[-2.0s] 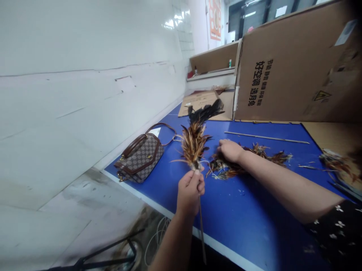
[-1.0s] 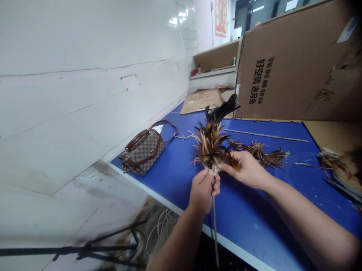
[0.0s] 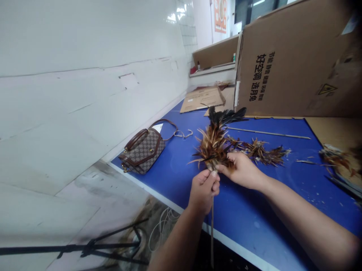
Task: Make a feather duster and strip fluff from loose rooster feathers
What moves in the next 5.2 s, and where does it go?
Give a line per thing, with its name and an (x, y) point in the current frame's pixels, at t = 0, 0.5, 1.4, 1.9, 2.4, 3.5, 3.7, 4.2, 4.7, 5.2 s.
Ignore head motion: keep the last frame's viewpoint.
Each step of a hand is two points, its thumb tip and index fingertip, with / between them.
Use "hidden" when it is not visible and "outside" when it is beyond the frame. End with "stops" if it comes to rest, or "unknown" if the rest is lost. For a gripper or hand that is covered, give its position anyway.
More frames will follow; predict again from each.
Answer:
feather duster on a wooden stick: (213, 151) (185, 148) (189, 148) (199, 149) (203, 149) (233, 145) (251, 144) (270, 136) (272, 139) (249, 133)
tuft of dark brown feathers: hidden (225, 159) (228, 144) (211, 157) (214, 157) hidden hidden hidden hidden hidden
thin pale binding string: hidden hidden hidden hidden hidden hidden hidden (287, 158) (271, 164) (258, 168)
left hand: (216, 171)/(218, 179) (194, 164)/(194, 170) (197, 165)/(199, 166) (203, 168)/(205, 175) (207, 169)/(207, 176) (233, 172)/(231, 179) (251, 170)/(246, 177) (271, 161)/(268, 166) (264, 171)/(260, 179) (248, 155)/(245, 162)
right hand: (217, 167)/(222, 170) (228, 157)/(225, 158) (225, 152)/(230, 155) (211, 166)/(214, 167) (211, 167)/(214, 169) (231, 170)/(233, 171) (253, 167)/(257, 172) (298, 159)/(294, 166) (274, 168)/(274, 175) (264, 173)/(260, 179)

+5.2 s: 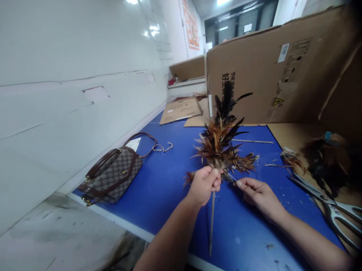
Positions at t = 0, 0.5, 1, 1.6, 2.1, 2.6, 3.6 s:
feather duster on a wooden stick: (219, 147) (225, 146) (204, 139) (202, 144) (204, 145) (208, 148) (188, 141)
thin pale binding string: (232, 178) (228, 183) (223, 188) (224, 178) (224, 181) (228, 177) (215, 185)
left hand: (220, 169)/(220, 175) (214, 187)/(213, 194) (205, 175)/(202, 180) (211, 163)/(208, 168) (214, 164)/(209, 172) (215, 166)/(208, 173) (200, 160)/(200, 164)
right hand: (238, 184)/(236, 189) (247, 176)/(245, 180) (229, 195)/(230, 205) (235, 192)/(232, 198) (238, 199)/(232, 202) (244, 192)/(239, 191) (239, 189)/(235, 193)

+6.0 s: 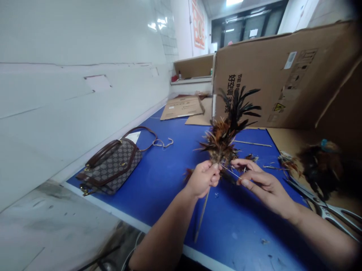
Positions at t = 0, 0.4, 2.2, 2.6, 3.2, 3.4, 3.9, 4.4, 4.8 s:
feather duster on a wooden stick: (223, 142) (229, 153) (313, 241) (271, 154) (237, 152) (239, 152) (241, 150) (241, 150) (238, 149)
thin pale binding string: (231, 172) hidden (251, 193) (244, 187) (234, 178) (236, 173) (232, 166) (231, 167) (232, 165)
left hand: (223, 165)/(220, 169) (229, 180)/(231, 181) (263, 226)/(258, 227) (238, 177)/(232, 175) (229, 170)/(226, 169) (231, 171)/(228, 171) (235, 171)/(234, 172) (233, 171)/(231, 170) (231, 172)/(229, 167)
right hand: (242, 184)/(239, 189) (244, 166)/(246, 180) (248, 182)/(257, 186) (253, 184)/(253, 192) (243, 187)/(238, 189) (246, 176)/(243, 182) (239, 161)/(236, 168) (233, 160)/(233, 169) (238, 158)/(237, 166)

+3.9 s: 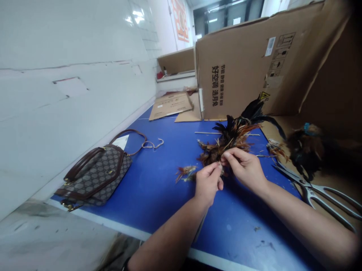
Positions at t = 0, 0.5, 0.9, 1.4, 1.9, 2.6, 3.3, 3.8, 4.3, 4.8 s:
feather duster on a wooden stick: (229, 143) (229, 142) (226, 142) (227, 143) (226, 143) (225, 144) (225, 144) (225, 146) (222, 143) (220, 141)
thin pale binding string: (221, 160) (220, 161) (221, 159) (222, 159) (222, 160) (220, 163) (222, 163) (217, 169) (217, 166) (215, 164)
left hand: (224, 164)/(224, 165) (223, 165)/(222, 163) (221, 166)/(220, 161) (223, 166)/(222, 163) (220, 168)/(218, 161) (220, 169)/(221, 165) (219, 168)/(218, 170) (211, 168)/(213, 171) unknown
right hand: (226, 154)/(224, 161) (220, 154)/(222, 162) (224, 151)/(225, 159) (225, 156)/(225, 163) (224, 153)/(226, 160) (223, 159)/(223, 165) (223, 157)/(227, 164) (225, 164)/(225, 167) (219, 168)/(221, 171) (225, 162)/(227, 165)

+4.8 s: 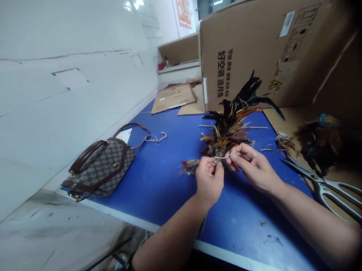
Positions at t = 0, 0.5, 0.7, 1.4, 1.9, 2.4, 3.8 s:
feather duster on a wooden stick: (226, 133) (226, 133) (229, 136) (232, 138) (234, 135) (183, 113) (196, 116)
thin pale binding string: (221, 157) (221, 159) (221, 162) (225, 165) (223, 163) (197, 154) (196, 151)
left hand: (223, 163)/(217, 162) (222, 160)/(214, 161) (221, 163)/(217, 164) (219, 165)/(219, 167) (220, 162)/(217, 162) (187, 147)/(181, 148) (196, 148)/(197, 145)
right hand: (232, 155)/(234, 158) (228, 161)/(230, 166) (226, 165)/(236, 174) (228, 169)/(243, 184) (226, 167)/(239, 183) (227, 157)/(225, 159) (195, 152)/(199, 154)

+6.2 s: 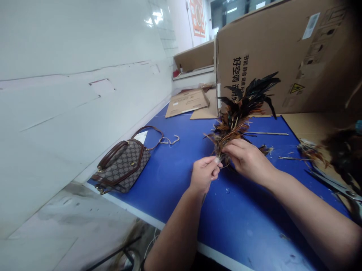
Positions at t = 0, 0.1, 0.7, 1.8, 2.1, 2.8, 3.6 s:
feather duster on a wooden stick: (233, 126) (232, 127) (219, 125) (222, 127) (228, 128) (201, 122) (177, 116)
left hand: (221, 158)/(221, 165) (221, 158)/(220, 165) (211, 153)/(212, 160) (221, 157)/(220, 166) (224, 161)/(221, 169) (204, 150)/(204, 159) (190, 146)/(195, 152)
right hand: (230, 153)/(223, 155) (228, 153)/(222, 154) (231, 148)/(226, 144) (220, 156)/(219, 158) (221, 157)/(222, 161) (223, 152)/(222, 156) (211, 159)/(211, 162)

